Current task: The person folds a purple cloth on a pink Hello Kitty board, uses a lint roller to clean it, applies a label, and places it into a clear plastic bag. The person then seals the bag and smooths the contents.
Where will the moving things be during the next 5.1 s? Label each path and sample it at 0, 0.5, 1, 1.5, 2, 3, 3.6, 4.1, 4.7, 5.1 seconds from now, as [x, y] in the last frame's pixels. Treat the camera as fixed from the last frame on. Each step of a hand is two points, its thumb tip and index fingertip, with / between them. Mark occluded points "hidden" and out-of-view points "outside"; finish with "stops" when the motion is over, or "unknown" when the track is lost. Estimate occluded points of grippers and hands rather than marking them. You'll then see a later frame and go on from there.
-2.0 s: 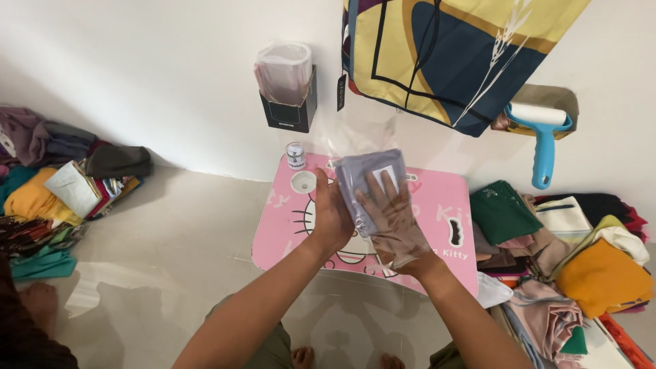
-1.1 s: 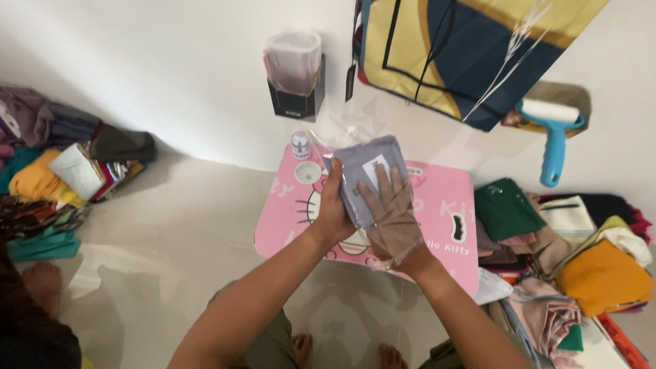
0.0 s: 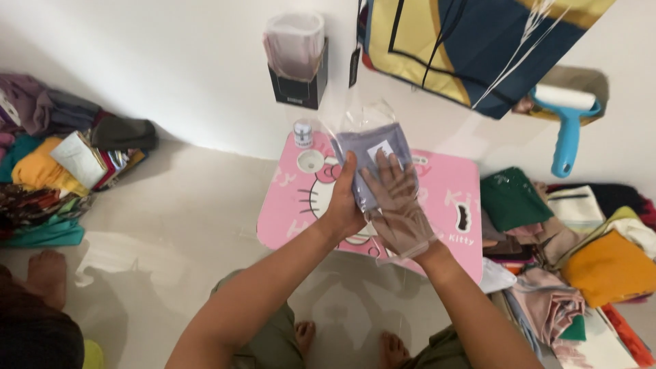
folded purple cloth: [376, 167] [383, 169] [375, 161] [371, 155] [366, 153] [369, 153] [377, 151] [379, 156] stops
clear plastic bag: [381, 179] [385, 182] [377, 174] [376, 168] [368, 167] [373, 167] [387, 180] [391, 185] [392, 191] [393, 194]
white hijabku label card: [383, 159] [390, 160] [383, 154] [385, 147] [375, 151] [368, 153] [379, 147] [380, 154] [387, 152] [385, 155]
left hand: [347, 141]/[394, 158] [346, 141]/[398, 160] [348, 146]/[384, 151] [349, 150]/[375, 148] [335, 139]/[369, 134] [336, 138]/[372, 137] [369, 152]/[398, 156] [375, 154]/[386, 161] [365, 148]/[387, 152] [362, 147]/[382, 162]
right hand: [366, 213]/[361, 172] [364, 215]/[356, 166] [378, 207]/[377, 157] [374, 188]/[376, 161] [377, 197]/[368, 164] [374, 203]/[371, 172] [391, 195]/[373, 165] [390, 196]/[367, 177] [392, 206]/[381, 173] [393, 203]/[379, 175]

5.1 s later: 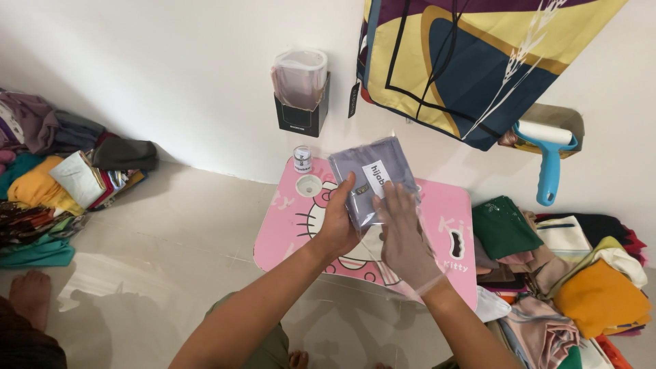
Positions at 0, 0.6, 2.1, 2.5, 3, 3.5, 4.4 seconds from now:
folded purple cloth: [373, 181] [383, 191] [383, 193] [382, 194] [389, 196] [393, 198] [381, 190]
clear plastic bag: [385, 213] [391, 219] [392, 222] [391, 224] [397, 225] [400, 225] [391, 221]
white hijabku label card: [378, 178] [392, 185] [389, 181] [386, 185] [394, 185] [400, 184] [393, 177]
left hand: [358, 169]/[376, 183] [362, 167]/[378, 192] [359, 186]/[375, 196] [363, 179]/[368, 189] [361, 167]/[380, 175] [365, 170]/[384, 178] [353, 168]/[367, 176]
right hand: [386, 223]/[372, 196] [381, 237]/[358, 207] [371, 222]/[356, 197] [365, 225]/[354, 203] [374, 218]/[369, 186] [377, 212]/[368, 184] [389, 220]/[379, 192]

